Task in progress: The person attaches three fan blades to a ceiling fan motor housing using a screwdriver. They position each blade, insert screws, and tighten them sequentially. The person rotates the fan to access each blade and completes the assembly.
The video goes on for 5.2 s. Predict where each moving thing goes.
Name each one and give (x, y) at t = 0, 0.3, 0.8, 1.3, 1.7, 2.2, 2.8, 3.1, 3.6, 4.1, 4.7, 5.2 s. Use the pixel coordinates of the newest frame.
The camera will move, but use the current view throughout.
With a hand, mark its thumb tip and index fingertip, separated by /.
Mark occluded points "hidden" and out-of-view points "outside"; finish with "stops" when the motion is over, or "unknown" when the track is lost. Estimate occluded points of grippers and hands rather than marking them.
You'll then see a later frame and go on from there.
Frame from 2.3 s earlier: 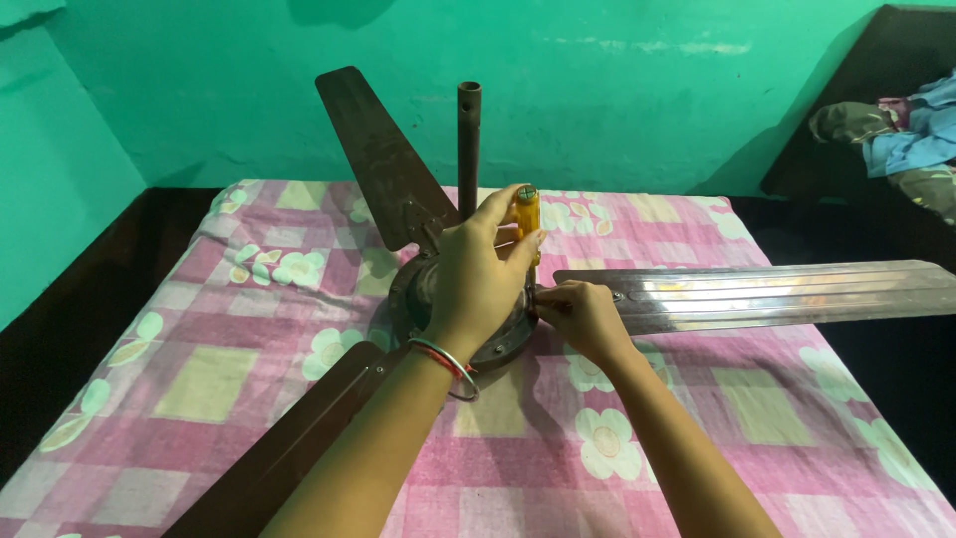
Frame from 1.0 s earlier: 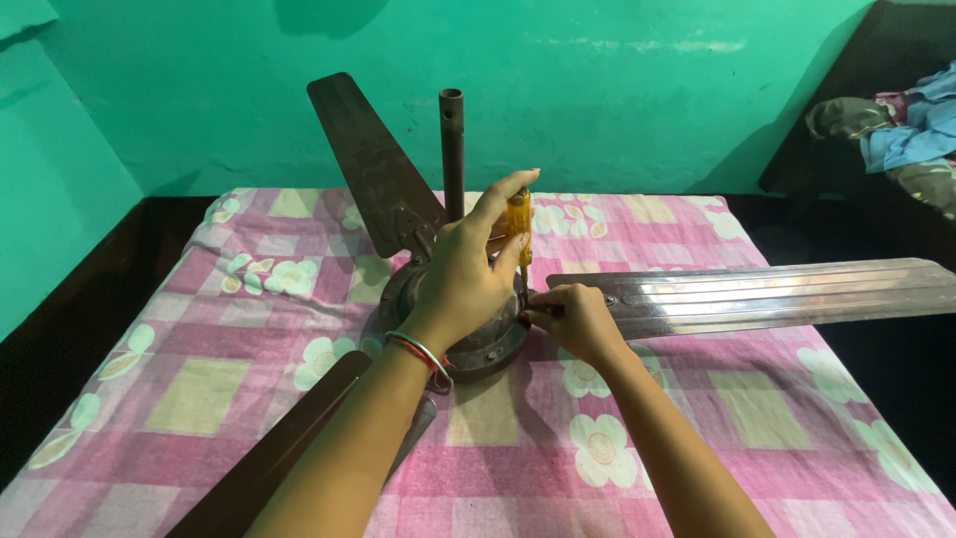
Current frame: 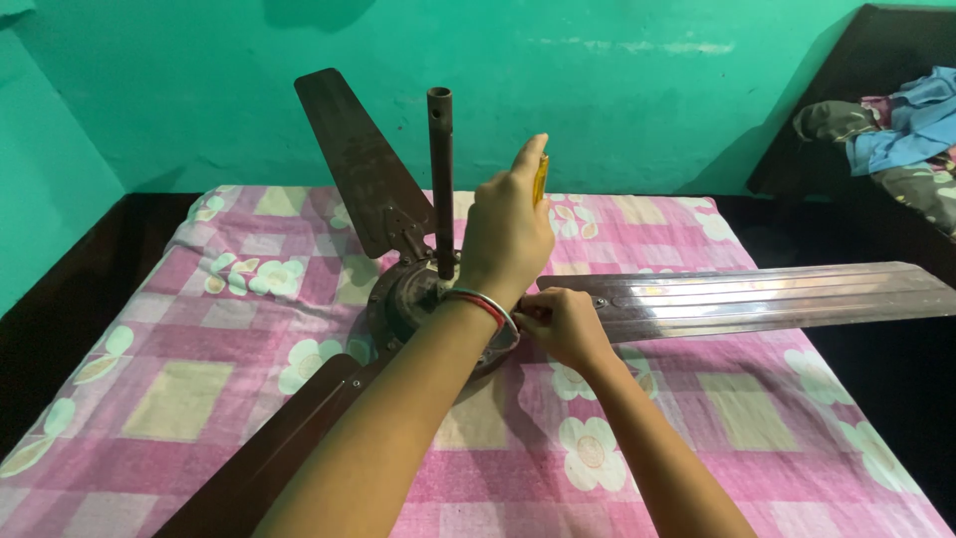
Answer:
yellow-handled screwdriver: (535, 206) (549, 209) (549, 211) (536, 205) (539, 209) (517, 215) (525, 213) (535, 222) (543, 204) (544, 197) (538, 192) (540, 191)
left hand: (550, 190)/(543, 122) (554, 205)/(569, 135) (565, 218)/(562, 156) (551, 200)/(557, 129) (548, 203)/(562, 134) (537, 217)/(527, 150) (536, 216)/(537, 137) (557, 222)/(554, 159) (559, 196)/(556, 133) (555, 195)/(545, 129) (551, 189)/(543, 144) (546, 191)/(538, 133)
right hand: (517, 318)/(519, 301) (520, 317)/(533, 313) (524, 317)/(523, 304) (516, 318)/(515, 301) (516, 320)/(511, 301) (579, 346)/(548, 315) (521, 322)/(514, 303) (520, 321)/(520, 312) (515, 320)/(517, 306) stops

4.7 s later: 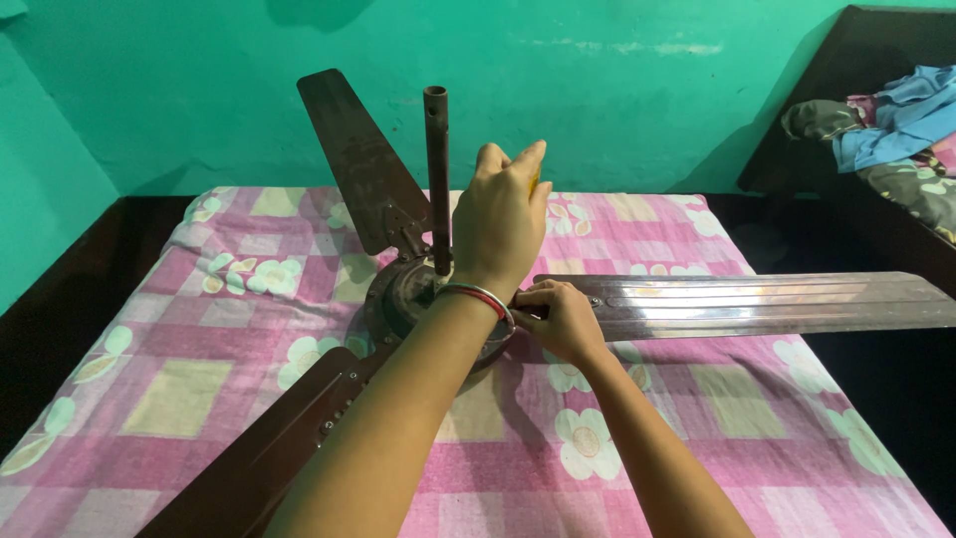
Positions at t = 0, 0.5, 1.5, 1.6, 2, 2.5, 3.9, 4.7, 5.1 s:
yellow-handled screwdriver: (533, 191) (534, 190) (553, 203) (554, 199) (540, 194) (537, 197) (529, 224) stops
left hand: (546, 188)/(537, 144) (541, 190)/(532, 133) (573, 204)/(564, 154) (570, 198)/(565, 155) (553, 192)/(555, 147) (551, 186)/(559, 123) (465, 268)/(442, 232) (455, 282)/(439, 235) (454, 283)/(436, 235)
right hand: (509, 316)/(511, 299) (512, 319)/(512, 301) (521, 316)/(517, 302) (521, 318)/(517, 304) (517, 315)/(513, 298) (511, 315)/(510, 298) (524, 197)/(529, 145) (524, 203)/(531, 152) (525, 208)/(534, 153)

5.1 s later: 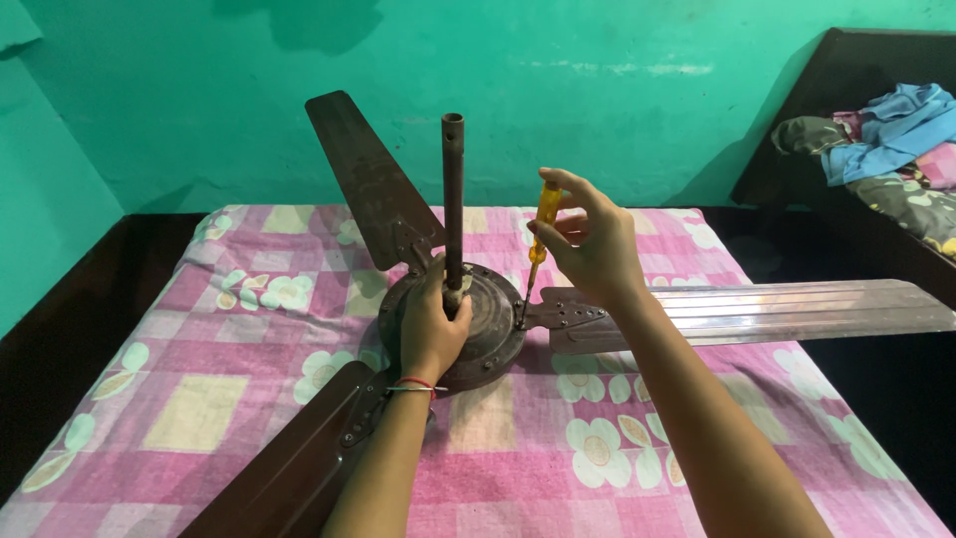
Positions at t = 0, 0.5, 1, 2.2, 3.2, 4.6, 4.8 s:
right hand: (537, 225)/(545, 173) (537, 227)/(546, 172) (525, 233)/(529, 177) (526, 221)/(523, 174) (526, 230)/(531, 178) (526, 226)/(531, 171) (523, 231)/(541, 181)

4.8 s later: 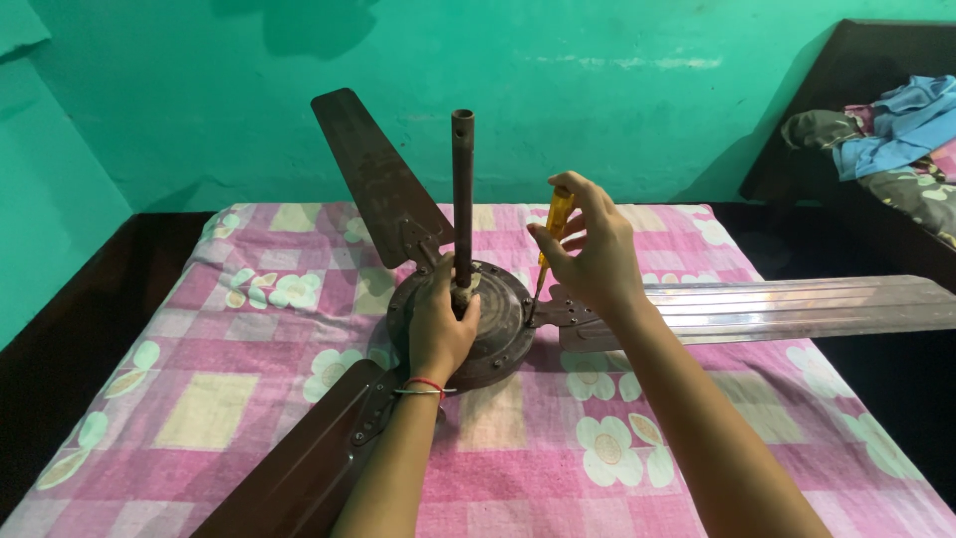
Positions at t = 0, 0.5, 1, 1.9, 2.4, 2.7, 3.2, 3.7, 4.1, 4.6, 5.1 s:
yellow-handled screwdriver: (548, 245) (543, 246) (549, 249) (552, 248) (541, 243) (545, 244) (548, 244) (547, 249) (587, 248) (536, 291) (536, 283)
left hand: (477, 296)/(456, 252) (475, 297)/(456, 252) (475, 295)/(454, 251) (475, 296)/(453, 250) (478, 298)/(459, 254) (478, 299)/(456, 255) (479, 301)/(460, 256) (483, 296)/(461, 243) (432, 333)/(406, 300) (431, 335)/(408, 303) (471, 326)/(446, 293)
right hand: (535, 229)/(555, 178) (532, 226)/(539, 179) (546, 222)/(552, 175) (558, 236)/(556, 171) (531, 245)/(536, 182) (538, 243)/(545, 179) (541, 242)/(550, 176) (539, 246)/(549, 184) (573, 245)/(630, 176) (520, 295)/(546, 214) (519, 284)/(551, 207)

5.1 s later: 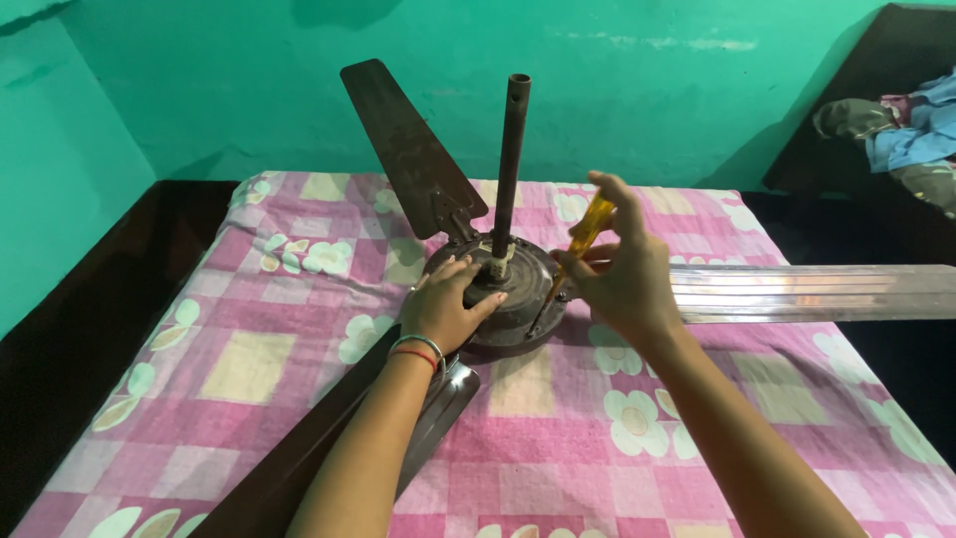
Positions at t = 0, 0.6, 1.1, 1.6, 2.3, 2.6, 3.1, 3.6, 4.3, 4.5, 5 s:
yellow-handled screwdriver: (577, 251) (597, 198) (604, 195) (595, 197) (588, 201) (621, 223) (602, 222) (605, 220) (595, 225) (596, 240) (577, 256)
left hand: (503, 296)/(477, 264) (521, 269)/(466, 217) (515, 271)/(497, 251) (516, 272)/(497, 249) (515, 270)/(498, 248) (518, 271)/(502, 249) (517, 272)/(500, 251) (518, 272)/(501, 248) (516, 279)/(497, 250) stops
right hand: (559, 252)/(597, 176) (590, 204)/(621, 130) (599, 202)/(629, 128) (590, 199)/(614, 131) (582, 202)/(607, 131) (616, 233)/(651, 149) (596, 230)/(626, 150) (599, 230)/(625, 149) (583, 228)/(611, 160) (589, 250)/(628, 173) (560, 264)/(598, 190)

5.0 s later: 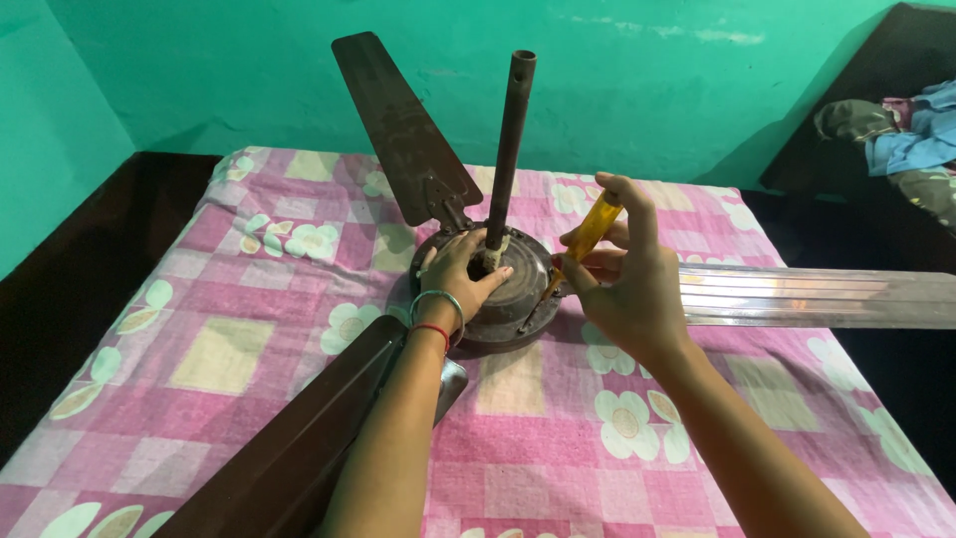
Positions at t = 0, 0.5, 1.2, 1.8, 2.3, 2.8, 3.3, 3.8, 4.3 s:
yellow-handled screwdriver: (578, 251) (572, 251) (557, 245) (560, 242) (503, 247) (497, 247) (490, 238) (486, 215) (470, 217)
left hand: (509, 271)/(491, 233) (509, 271)/(493, 235) (509, 271)/(494, 236) (506, 304)/(472, 224) (465, 364)/(429, 282) stops
right hand: (560, 258)/(605, 181) (555, 262)/(598, 181) (551, 260)/(571, 181) (557, 254)/(578, 177) (495, 257)/(527, 170) (494, 258)/(516, 169) (496, 255)/(498, 168) (482, 234)/(500, 146) (462, 231)/(491, 141)

